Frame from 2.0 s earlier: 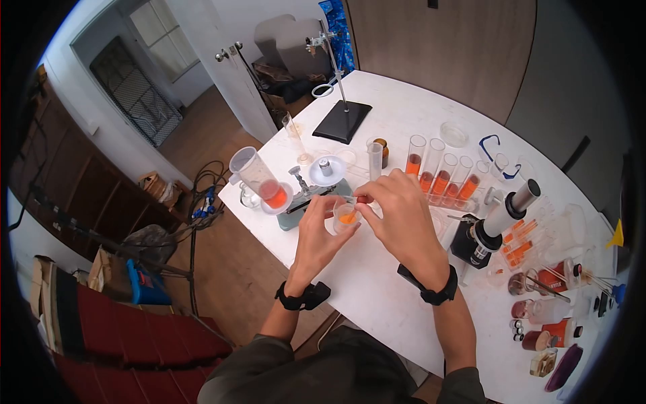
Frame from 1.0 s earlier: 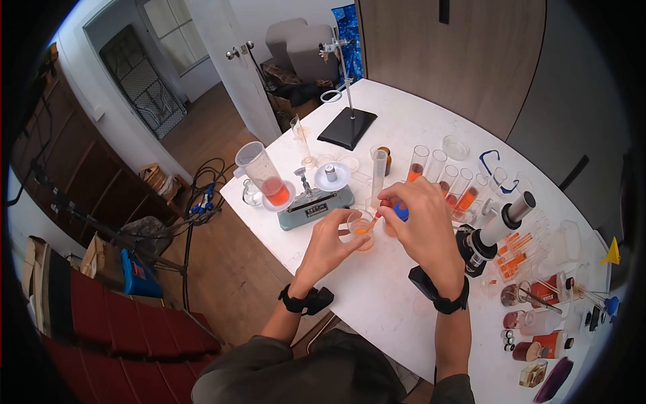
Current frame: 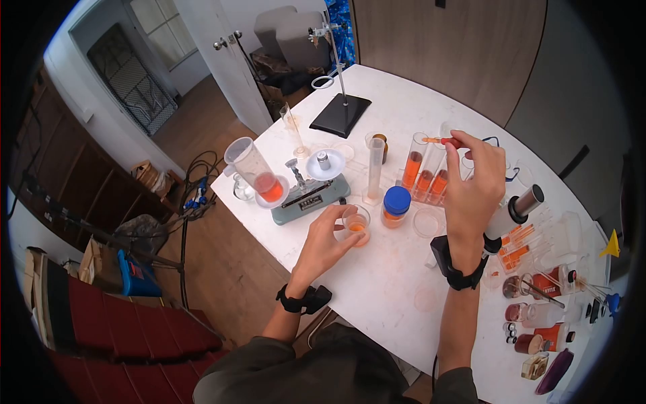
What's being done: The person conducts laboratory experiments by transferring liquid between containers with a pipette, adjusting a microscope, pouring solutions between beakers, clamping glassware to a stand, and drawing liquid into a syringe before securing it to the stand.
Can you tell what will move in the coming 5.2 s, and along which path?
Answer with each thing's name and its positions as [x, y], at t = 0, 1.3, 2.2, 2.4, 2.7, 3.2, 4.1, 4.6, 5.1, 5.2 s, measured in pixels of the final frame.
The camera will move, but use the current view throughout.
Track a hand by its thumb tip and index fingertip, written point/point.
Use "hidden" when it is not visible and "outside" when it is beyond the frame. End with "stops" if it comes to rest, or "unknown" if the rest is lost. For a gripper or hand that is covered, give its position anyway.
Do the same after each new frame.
small glass beaker: [356, 223] [357, 223] [340, 217] [342, 218] [348, 220] [354, 224] [355, 230] stops
glass dropper pipette with red bulb: [441, 140] [395, 185] [349, 208] [353, 202] [361, 210] [397, 177] [439, 145] [439, 144] [449, 143] [435, 157]
left hand: [361, 233]/[354, 210] [360, 237]/[355, 210] [344, 228]/[338, 202] [347, 229]/[341, 202] [353, 232]/[346, 204] [358, 236]/[351, 209] [360, 242]/[355, 216] stops
right hand: [449, 147]/[456, 137] [406, 182]/[406, 176] [353, 213]/[350, 207] [356, 208]/[355, 201] [365, 207]/[366, 199] [408, 177]/[413, 164] [448, 150]/[449, 144] [450, 151]/[447, 146] [461, 157]/[459, 149] [452, 166]/[450, 158]

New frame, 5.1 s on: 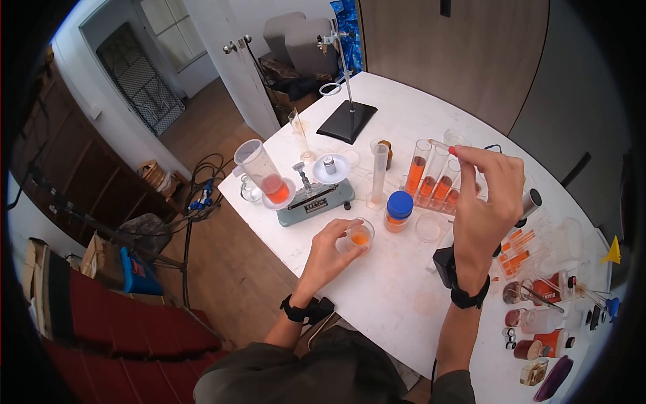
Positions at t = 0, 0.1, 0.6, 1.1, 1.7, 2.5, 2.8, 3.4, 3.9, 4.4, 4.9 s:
small glass beaker: [359, 235] [358, 234] [350, 231] [351, 232] [374, 247] stops
glass dropper pipette with red bulb: [449, 148] [435, 161] [362, 217] [355, 224] [378, 227] [383, 229] stops
small black balance weight: [347, 206] [347, 206] [347, 206] [347, 206] [347, 206] hidden hidden [332, 160] [326, 154] [329, 159] [329, 159]
left hand: [364, 247]/[360, 221] [362, 245]/[359, 219] [356, 240]/[349, 213] [358, 242]/[350, 220] [377, 253]/[372, 228] [343, 217]/[346, 203] [347, 216]/[346, 209] [333, 168]/[332, 159] [327, 159]/[326, 150] [337, 187]/[342, 167] [352, 235]/[360, 213]
right hand: [461, 161]/[459, 154] [451, 170]/[449, 162] [368, 214]/[366, 208] [355, 225]/[357, 223] [382, 228]/[383, 223] [386, 230]/[386, 226] [386, 229]/[387, 226] [387, 228]/[388, 226] [384, 231]/[385, 224] [387, 230]/[388, 227] [386, 225]/[389, 218]

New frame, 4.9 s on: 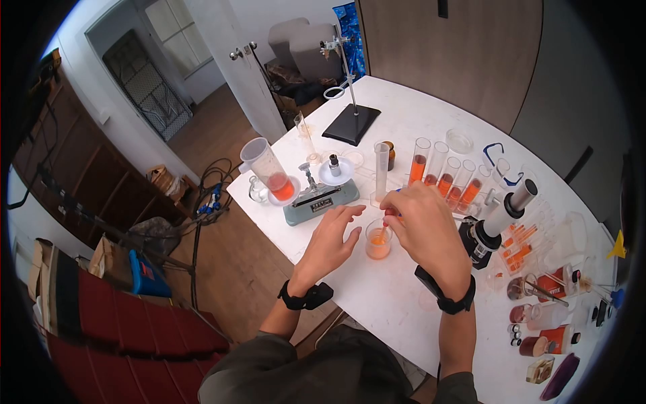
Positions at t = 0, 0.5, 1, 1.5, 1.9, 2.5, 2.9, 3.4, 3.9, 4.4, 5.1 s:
small glass beaker: [378, 240] [378, 241] [374, 240] [364, 242] [365, 243] [368, 241] [366, 235] [353, 230] [349, 230] [350, 230] [342, 222]
glass dropper pipette with red bulb: [386, 222] [384, 212] [378, 180] [261, 121] [256, 127] [255, 123] [335, 130] [360, 214] [357, 227] [358, 221] [314, 132]
left hand: [355, 231]/[363, 210] [367, 258]/[371, 230] [373, 253]/[374, 228] [371, 250]/[372, 228] [370, 252]/[371, 227] [372, 254]/[371, 228] [367, 252]/[366, 225] [354, 246]/[352, 221] [349, 245]/[351, 215] [349, 243]/[349, 215] [347, 239]/[340, 220]
right hand: [387, 218]/[390, 211] [392, 208]/[395, 200] [393, 180]/[395, 166] [273, 114]/[274, 104] [262, 119]/[263, 116] [265, 116]/[262, 112] [353, 125]/[347, 118] [372, 210]/[369, 206] [366, 231]/[359, 223] [363, 228]/[359, 219] [332, 132]/[330, 117]

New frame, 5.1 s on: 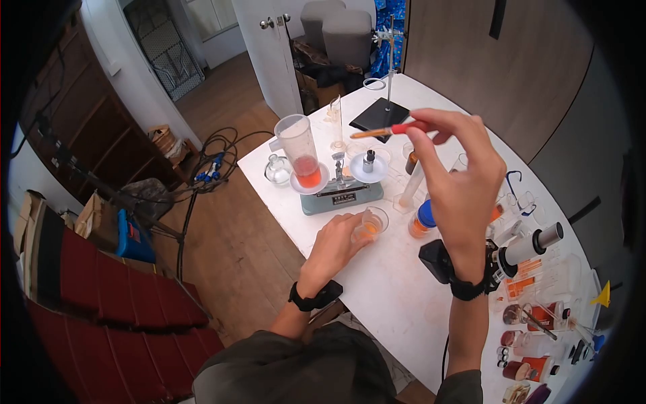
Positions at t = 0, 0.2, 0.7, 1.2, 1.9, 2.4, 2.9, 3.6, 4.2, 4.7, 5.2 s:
glass dropper pipette with red bulb: [392, 129] [332, 101] [312, 107] [347, 101] [390, 216] [393, 216] [403, 215] [313, 91] [296, 129] [298, 140] [299, 139]
right hand: [411, 134]/[415, 118] [351, 100]/[354, 87] [322, 101]/[320, 97] [369, 100]/[364, 93] [399, 211]/[398, 206] [401, 213]/[402, 204] [408, 214]/[416, 209] [316, 80]/[326, 76] [294, 118]/[299, 112] [295, 130]/[301, 124] [298, 128]/[302, 121]

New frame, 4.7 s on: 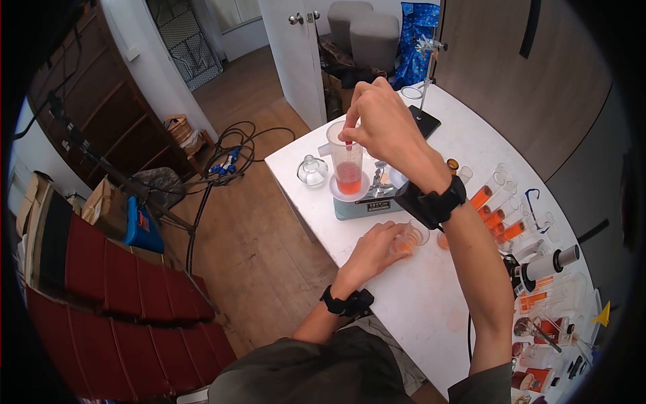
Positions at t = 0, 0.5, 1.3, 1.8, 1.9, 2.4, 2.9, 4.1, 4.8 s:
small glass beaker: [412, 237] [412, 236] [414, 236] [421, 240] [421, 241] [426, 243] [427, 244] [431, 247] [434, 248]
glass dropper pipette with red bulb: [348, 145] [350, 144] [451, 138] [456, 209] [456, 215] [456, 224] [460, 224] hidden [465, 227]
right hand: [346, 135]/[352, 129] [350, 133]/[354, 126] [469, 129]/[472, 114] [465, 207]/[469, 196] [465, 212]/[470, 202] [463, 220]/[469, 214] [466, 219]/[473, 214] unknown

